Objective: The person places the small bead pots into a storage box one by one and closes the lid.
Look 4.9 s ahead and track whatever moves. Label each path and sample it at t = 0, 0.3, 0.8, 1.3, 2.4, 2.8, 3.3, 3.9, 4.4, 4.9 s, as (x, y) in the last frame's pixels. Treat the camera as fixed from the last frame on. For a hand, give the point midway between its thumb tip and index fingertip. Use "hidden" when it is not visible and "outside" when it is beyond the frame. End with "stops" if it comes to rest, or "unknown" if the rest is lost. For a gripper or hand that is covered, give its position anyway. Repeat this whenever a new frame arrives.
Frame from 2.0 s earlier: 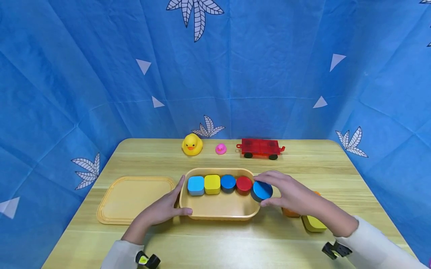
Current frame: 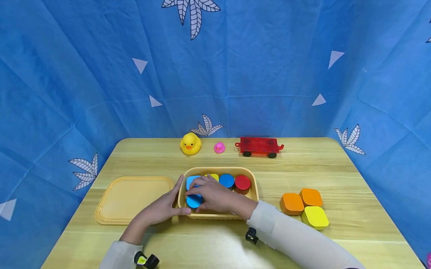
square orange bead pot: (292, 204) (292, 204) (292, 204) (292, 204) (292, 204) (292, 204) (292, 205) (287, 201) (277, 193) (254, 188)
right hand: (192, 203) (192, 203) (198, 198) (218, 191) (279, 195) (286, 202) (287, 202) (281, 197) (271, 190) (249, 186)

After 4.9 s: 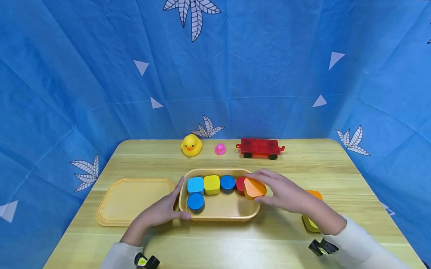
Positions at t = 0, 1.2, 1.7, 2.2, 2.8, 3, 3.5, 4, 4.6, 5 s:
square orange bead pot: (255, 189) (215, 202) stops
square orange bead pot: (316, 195) (316, 195) (316, 195) (316, 195) (316, 195) (316, 195) (316, 195) (316, 195) (307, 195) (299, 190)
right hand: (250, 187) (212, 201) (211, 202) (215, 201) (238, 195) (248, 193) (276, 189) (297, 191) (300, 190) (290, 184)

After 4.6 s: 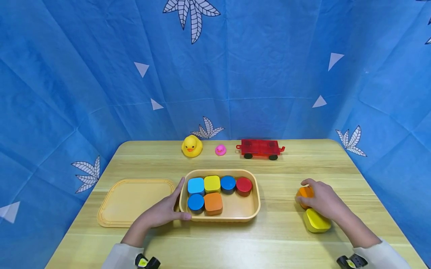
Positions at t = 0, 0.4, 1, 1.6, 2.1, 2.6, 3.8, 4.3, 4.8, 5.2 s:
square orange bead pot: (306, 196) (298, 191) (272, 185) (242, 193) (232, 201) stops
right hand: (299, 190) (290, 185) (266, 181) (238, 190) (229, 200) (227, 201) (265, 199) (293, 205) (304, 218) (306, 219)

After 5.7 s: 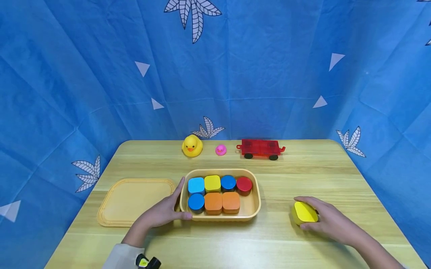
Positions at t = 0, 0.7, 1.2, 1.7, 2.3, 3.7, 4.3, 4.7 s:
square yellow bead pot: (304, 214) (274, 197) (255, 194) (251, 198) (248, 199) stops
right hand: (295, 212) (268, 195) (249, 193) (245, 197) (243, 199) (234, 194) (212, 181) (189, 171)

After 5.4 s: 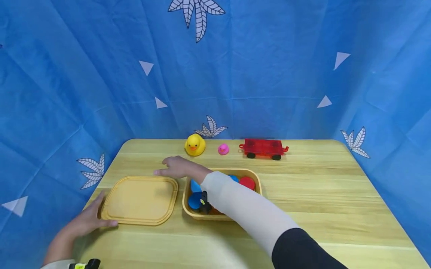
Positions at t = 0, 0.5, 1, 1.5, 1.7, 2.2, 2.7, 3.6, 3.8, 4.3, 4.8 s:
beige storage box lid: (140, 200) (140, 200) (140, 199) (138, 191) (140, 185) (154, 178) (191, 179) (224, 175) (224, 173) (220, 167) (220, 166)
left hand: (113, 203) (110, 205) (112, 204) (108, 199) (110, 194) (124, 187) (159, 183) (190, 171) (190, 171) (187, 170) (186, 168)
right hand: (161, 167) (165, 169) (164, 169) (164, 157) (168, 152) (188, 154) (219, 159) (252, 155) (255, 153) (257, 166) (259, 169)

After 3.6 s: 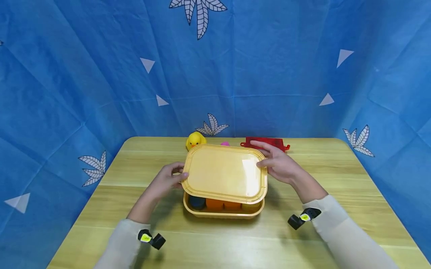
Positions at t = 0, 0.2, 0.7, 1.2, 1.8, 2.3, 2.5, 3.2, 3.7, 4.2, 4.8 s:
beige storage box lid: (225, 173) (225, 171) (221, 165) (222, 164) (223, 175) (224, 182) (222, 183) (223, 189) (223, 189) (224, 191) hidden
left hand: (191, 169) (191, 169) (188, 168) (188, 166) (184, 165) (186, 170) (187, 173) (189, 179) stops
right hand: (254, 153) (257, 151) (259, 164) (260, 167) (264, 171) (262, 170) (260, 172) (257, 178) stops

